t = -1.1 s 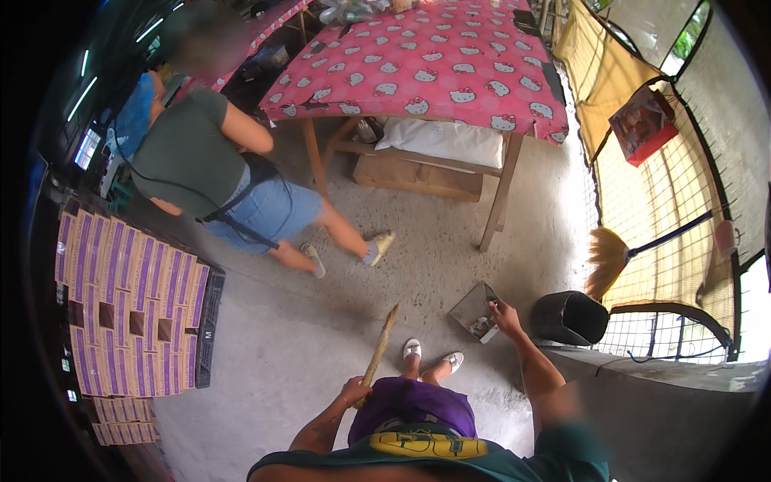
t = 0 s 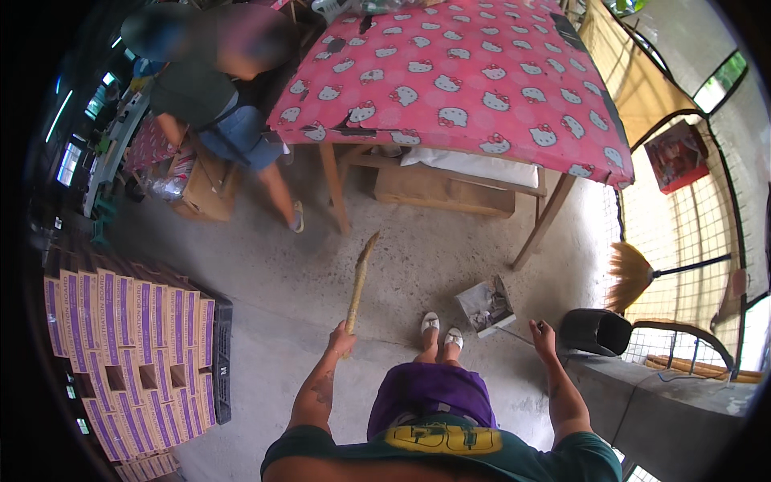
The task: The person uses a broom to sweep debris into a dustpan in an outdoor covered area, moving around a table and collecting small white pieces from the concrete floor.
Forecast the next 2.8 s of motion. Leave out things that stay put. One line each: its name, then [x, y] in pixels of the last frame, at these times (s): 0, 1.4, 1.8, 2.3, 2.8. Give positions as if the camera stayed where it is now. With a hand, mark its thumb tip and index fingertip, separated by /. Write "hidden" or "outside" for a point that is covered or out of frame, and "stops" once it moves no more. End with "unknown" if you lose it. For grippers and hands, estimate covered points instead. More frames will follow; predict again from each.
short straw broom with tan handle: [359, 284] [464, 310] [448, 238] [483, 326] [496, 311]
gray metal long-handled dustpan: [487, 306] [496, 301] [502, 307] [518, 323] [522, 348]
left hand: [354, 338]/[351, 327] [450, 348]/[446, 339] [427, 267]/[430, 258] [454, 360]/[459, 347] [469, 351]/[469, 343]
right hand: [531, 320]/[537, 330] [518, 316]/[523, 328] [532, 331]/[533, 344] [532, 333]/[533, 342] [531, 362]/[533, 369]

